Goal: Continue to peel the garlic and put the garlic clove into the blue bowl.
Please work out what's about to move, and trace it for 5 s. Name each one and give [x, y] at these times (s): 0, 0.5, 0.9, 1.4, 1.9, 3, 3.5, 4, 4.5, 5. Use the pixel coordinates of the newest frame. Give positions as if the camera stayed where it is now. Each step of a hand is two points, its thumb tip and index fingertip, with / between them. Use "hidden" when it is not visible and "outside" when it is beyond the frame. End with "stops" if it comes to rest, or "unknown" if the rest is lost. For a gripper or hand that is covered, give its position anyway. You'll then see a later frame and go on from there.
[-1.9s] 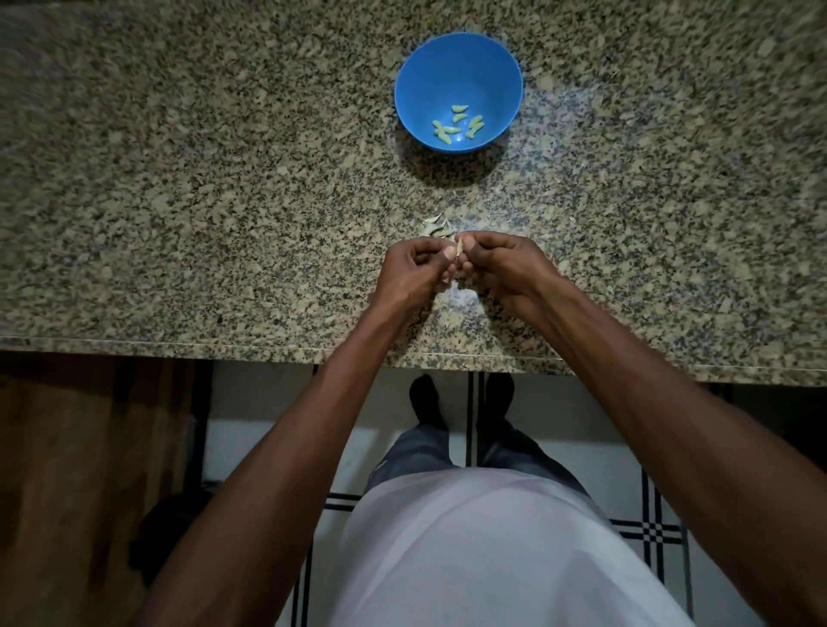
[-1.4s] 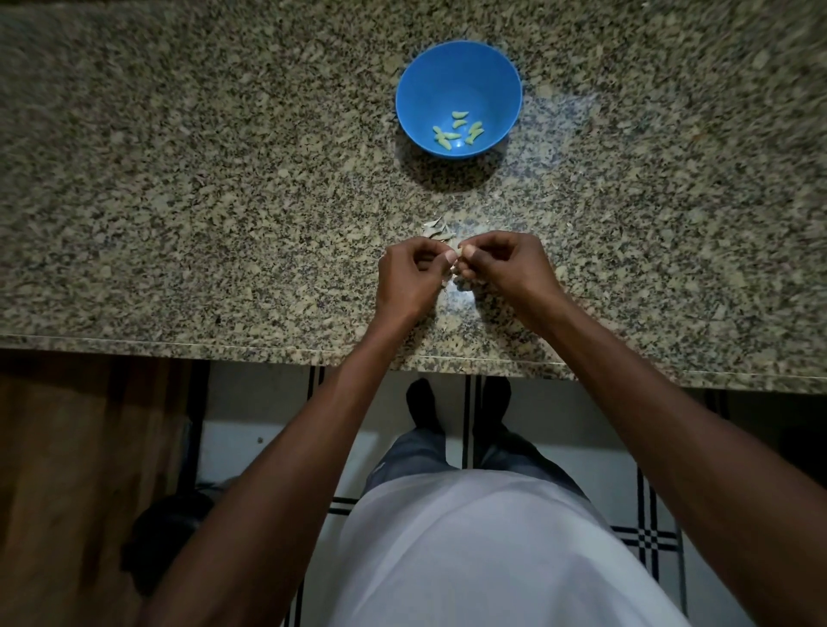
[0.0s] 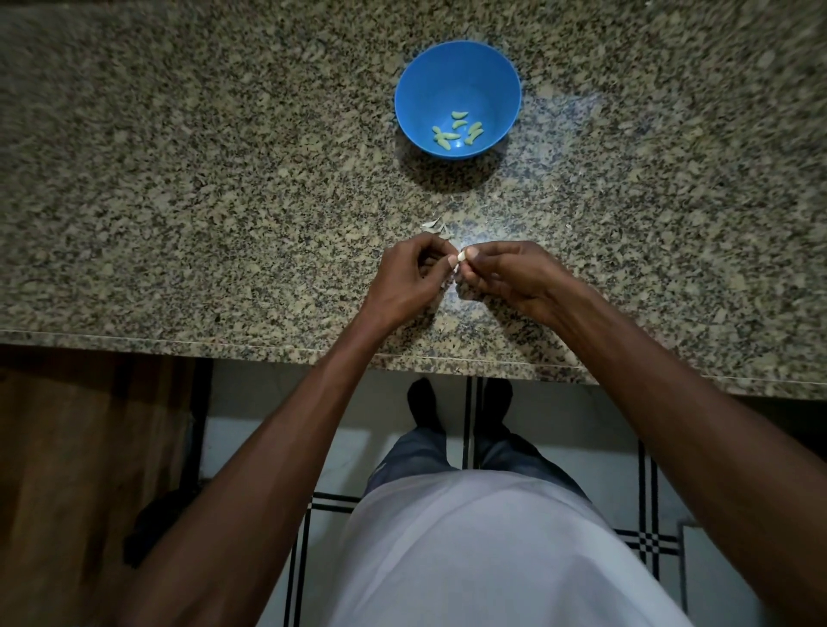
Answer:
left hand: [452, 259]/[452, 256] [442, 253]/[450, 252] [454, 262]/[450, 259] [448, 272]/[443, 273] [463, 256]/[453, 247] [464, 255]/[413, 244] [456, 261]/[411, 241] [456, 262]/[428, 253] [450, 259]/[424, 246] [433, 265]/[432, 257]
right hand: [470, 259]/[463, 261] [467, 260]/[463, 264] [462, 256]/[462, 264] [462, 253]/[461, 253] [468, 260]/[468, 254] [460, 256]/[456, 250] [462, 259]/[455, 255] [466, 255]/[461, 250] [458, 256]/[455, 244] [473, 251]/[464, 246]

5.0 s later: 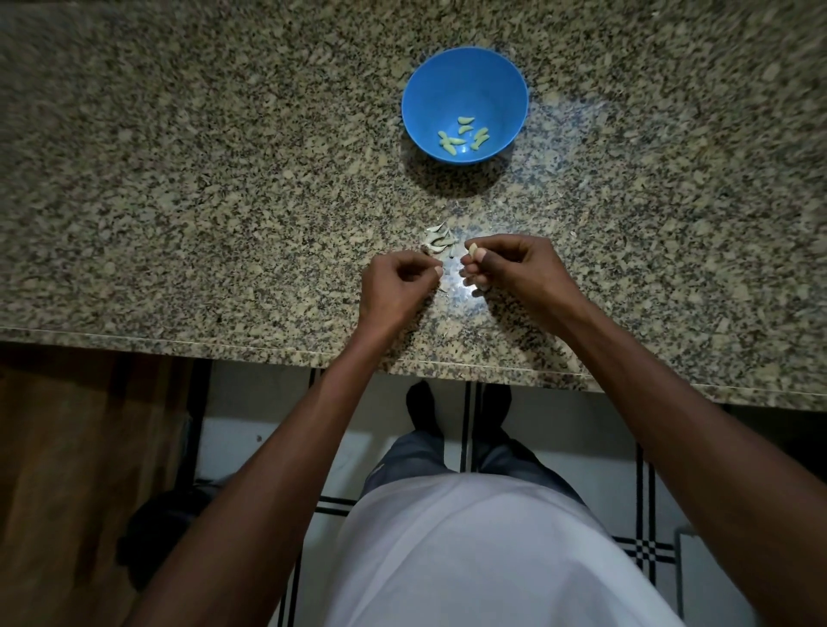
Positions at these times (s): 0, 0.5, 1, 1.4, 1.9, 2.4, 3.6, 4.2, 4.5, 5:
left hand: [437, 270]/[436, 262] [457, 257]/[453, 250] [464, 258]/[458, 256] [461, 255]/[435, 237] [448, 260]/[433, 226] [457, 256]/[452, 257] [462, 255]/[457, 253] [464, 249]/[463, 256] [456, 250]/[454, 250] [451, 258]/[452, 235]
right hand: [477, 256]/[469, 251] [473, 261]/[470, 261] [468, 261]/[465, 269] [464, 255]/[464, 267] [465, 266]/[461, 273] [466, 258]/[465, 262] [472, 253]/[470, 250] [473, 258]/[470, 246] [464, 258]/[463, 250] [474, 254]/[467, 259]

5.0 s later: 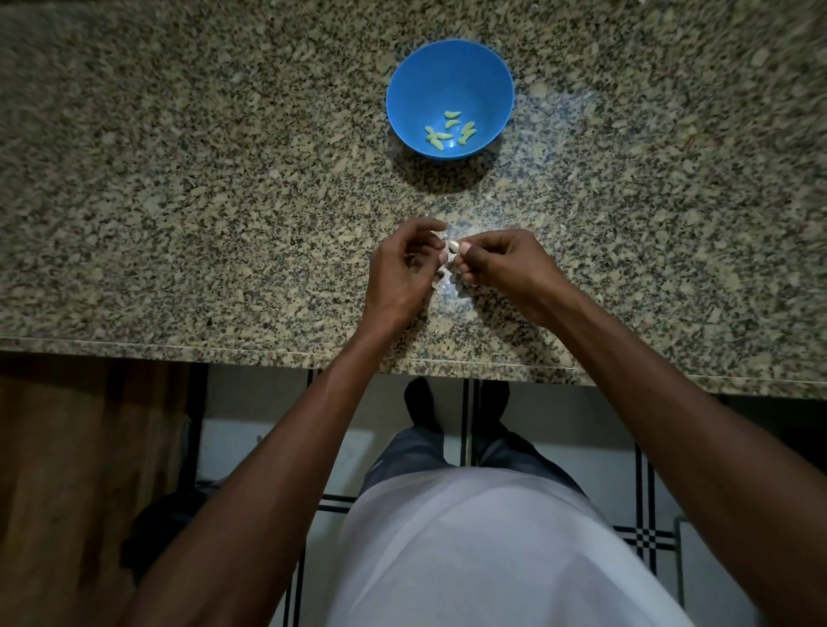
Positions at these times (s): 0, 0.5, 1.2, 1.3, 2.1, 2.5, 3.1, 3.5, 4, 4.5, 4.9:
left hand: [440, 255]/[440, 231] [440, 252]/[447, 240] [454, 252]/[444, 248] [450, 252]/[442, 250] [460, 245]/[450, 253] [465, 248]/[453, 254] [458, 245]/[441, 252] [443, 251]/[441, 255] [446, 260]/[441, 251] [457, 252]/[449, 253] [446, 251]/[452, 261]

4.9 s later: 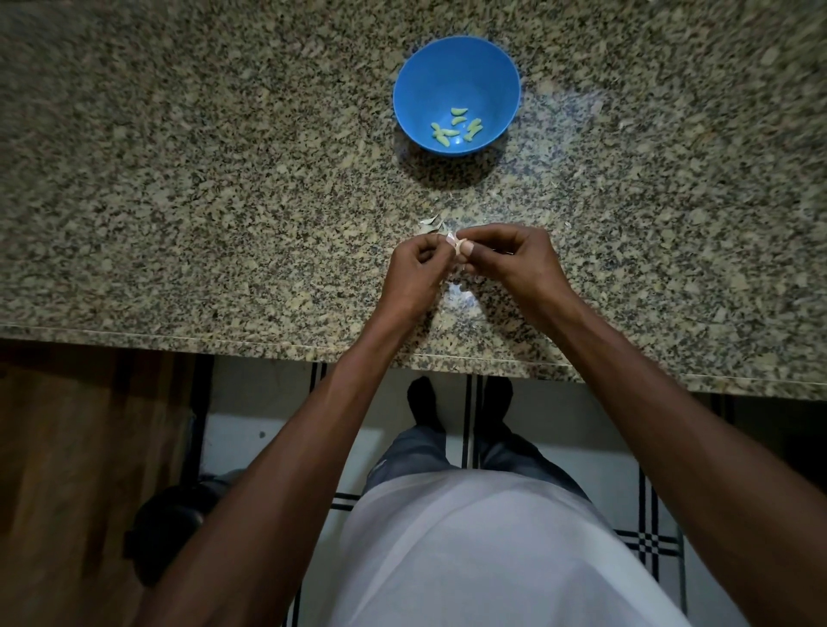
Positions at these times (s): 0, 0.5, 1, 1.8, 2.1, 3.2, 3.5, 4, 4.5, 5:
garlic clove: [459, 246] [460, 243] [464, 245] [466, 235] [461, 235] [508, 212] hidden hidden hidden hidden
garlic skin scraps: hidden hidden hidden hidden [456, 241] [441, 257] [445, 283] [424, 261] [422, 256] [441, 276]
left hand: [451, 246]/[457, 256] [457, 253]/[448, 250] [465, 251]/[455, 247] [462, 240]/[457, 243] [457, 242]/[462, 243] [431, 265]/[435, 255] [446, 278]/[438, 280] [410, 275]/[421, 258] [407, 292]/[425, 256] [416, 305]/[441, 282]
right hand: [466, 251]/[462, 239] [468, 248]/[466, 239] [470, 247]/[462, 227] [466, 239]/[461, 229] [463, 236]/[461, 208] [513, 204]/[511, 196] [528, 207]/[526, 207] [450, 278]/[445, 269] [487, 273]/[480, 268] [455, 297]/[444, 275]

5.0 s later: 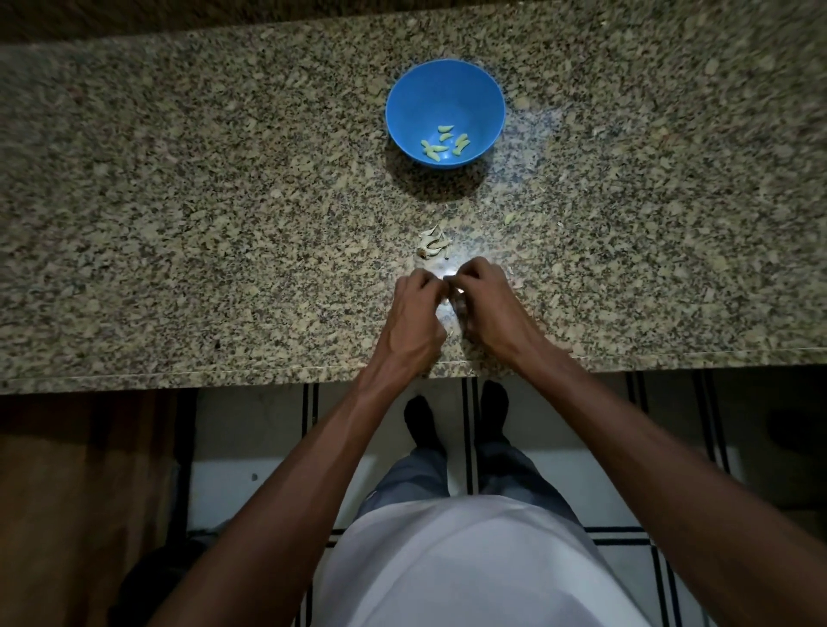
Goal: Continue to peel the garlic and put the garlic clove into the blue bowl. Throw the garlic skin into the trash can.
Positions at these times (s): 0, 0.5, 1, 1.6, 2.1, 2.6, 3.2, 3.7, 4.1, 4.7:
garlic skin scraps: [447, 283] [447, 286] hidden hidden hidden [439, 303] [403, 306] [134, 556] outside outside
left hand: [426, 314]/[447, 289] [422, 315]/[442, 288] [404, 319]/[421, 273] [394, 311]/[411, 273] [415, 325]/[412, 281] [437, 307]/[438, 297] [395, 307]/[396, 312] [144, 571]/[144, 562] outside outside
right hand: [463, 302]/[450, 282] [463, 298]/[451, 279] [484, 304]/[475, 277] [500, 291]/[498, 265] [467, 302]/[462, 294] [455, 310]/[451, 317] [408, 301]/[405, 307] [133, 553]/[127, 557] outside outside

